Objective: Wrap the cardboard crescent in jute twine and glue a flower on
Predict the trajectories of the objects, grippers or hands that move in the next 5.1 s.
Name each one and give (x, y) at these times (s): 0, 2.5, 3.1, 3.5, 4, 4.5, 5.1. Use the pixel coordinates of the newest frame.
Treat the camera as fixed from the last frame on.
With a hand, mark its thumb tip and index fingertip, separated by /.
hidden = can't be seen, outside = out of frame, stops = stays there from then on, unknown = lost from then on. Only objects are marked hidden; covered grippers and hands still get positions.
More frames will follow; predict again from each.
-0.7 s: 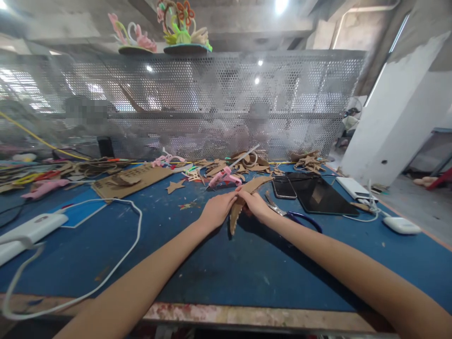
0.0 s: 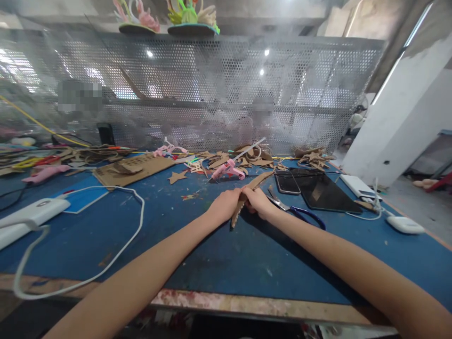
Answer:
cardboard crescent: (244, 196) (253, 184) (251, 220) (252, 218) (251, 219) stops
left hand: (245, 202)/(242, 196) (235, 184)/(234, 181) (242, 187)/(242, 186) (244, 192)/(246, 183) (244, 199)/(246, 190) (244, 203)/(245, 196) (243, 196)/(245, 192)
right hand: (237, 189)/(236, 189) (247, 175)/(243, 181) (235, 214)/(241, 227) (234, 212)/(243, 227) (236, 212)/(238, 225) stops

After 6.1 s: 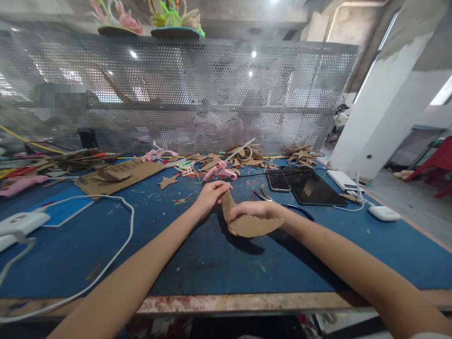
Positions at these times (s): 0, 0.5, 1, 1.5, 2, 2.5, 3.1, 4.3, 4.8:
cardboard crescent: (244, 225) (244, 228) (238, 209) (279, 154) (288, 185) stops
right hand: (229, 221)/(233, 233) (226, 223)/(231, 233) (237, 208)/(240, 209) (280, 170)/(282, 165) (253, 168)/(250, 171) (234, 199)/(226, 199) (346, 227)/(320, 226) unknown

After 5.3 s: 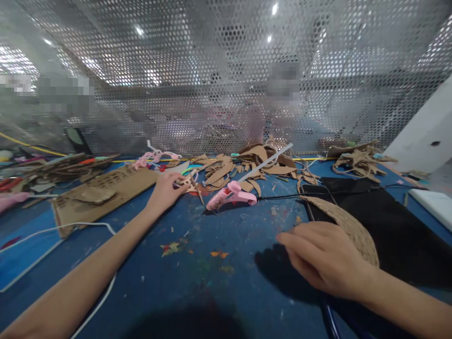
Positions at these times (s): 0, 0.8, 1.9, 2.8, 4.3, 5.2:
cream openwork cutout: (187, 183) hidden (176, 172) (164, 144) (199, 176) (199, 176)
narrow cardboard strip: (200, 196) hidden hidden hidden (190, 226) (274, 248)
right hand: (290, 250)/(279, 251) (275, 254)/(268, 259) (276, 254)/(269, 258) (276, 254)/(270, 257) (276, 255)/(270, 258) (301, 236)/(289, 237)

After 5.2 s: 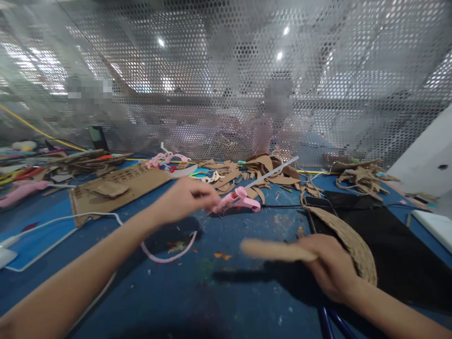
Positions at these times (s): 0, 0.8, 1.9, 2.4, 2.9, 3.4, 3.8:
tangle of pink pipe cleaners: (164, 159) (160, 159) hidden (281, 302) (295, 283) (280, 254) (278, 256)
white pipe cleaner: hidden hidden hidden (309, 277) (330, 310) (314, 270) (315, 287)
left hand: (216, 197)/(211, 207) (187, 165)/(185, 161) unknown
right hand: (303, 241)/(292, 242) (285, 224)/(282, 207) (290, 224)/(283, 211) (276, 305)/(274, 288) (283, 256)/(280, 266) (288, 238)/(277, 249) (288, 239)/(274, 242)

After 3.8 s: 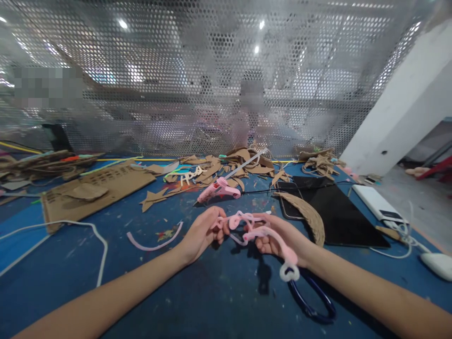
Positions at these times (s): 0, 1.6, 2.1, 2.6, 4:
tangle of pink pipe cleaners: (249, 227) (226, 252) (209, 235) (210, 245) (226, 246)
white pipe cleaner: (277, 245) (217, 250) (237, 248) (249, 265) (258, 237)
left hand: (222, 211)/(223, 219) (227, 221)/(233, 218) (225, 220)/(232, 217) (225, 225)/(204, 251) (234, 229)/(249, 240)
right hand: (259, 216)/(249, 220) (250, 252)/(249, 248) (247, 247)/(250, 257) (258, 275)/(277, 287) (282, 242)/(283, 244)

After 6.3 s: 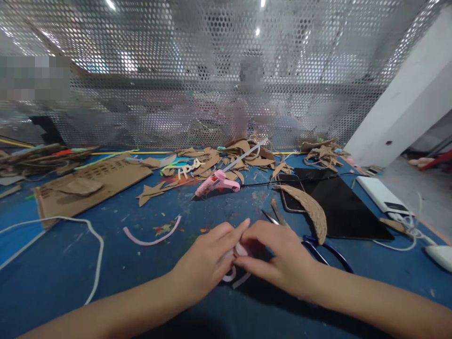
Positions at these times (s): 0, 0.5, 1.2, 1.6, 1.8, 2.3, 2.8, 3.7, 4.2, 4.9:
tangle of pink pipe cleaners: (234, 264) (236, 259) (229, 257) (218, 299) (221, 303) (225, 286) (208, 265) (170, 185) (145, 159) (145, 159)
white pipe cleaner: (241, 249) (231, 237) (219, 223) (238, 248) (241, 238) (228, 261) (248, 239) (302, 189) (276, 197) (247, 224)
left hand: (234, 248)/(253, 223) (242, 249)/(249, 233) (239, 229)/(233, 250) (254, 273)/(227, 288) (247, 271)/(228, 287) (240, 269)/(221, 282) (227, 242)/(212, 256) (166, 181)/(175, 190) (192, 171)/(195, 172) (237, 213)/(241, 222)
right hand: (240, 260)/(242, 253) (246, 246)/(242, 253) (256, 231)/(256, 236) (259, 242)/(270, 261) (245, 258)/(277, 261) (267, 246)/(301, 254) (286, 234)/(288, 232) (315, 201)/(331, 211) (292, 216)/(307, 228) (290, 231)/(286, 231)

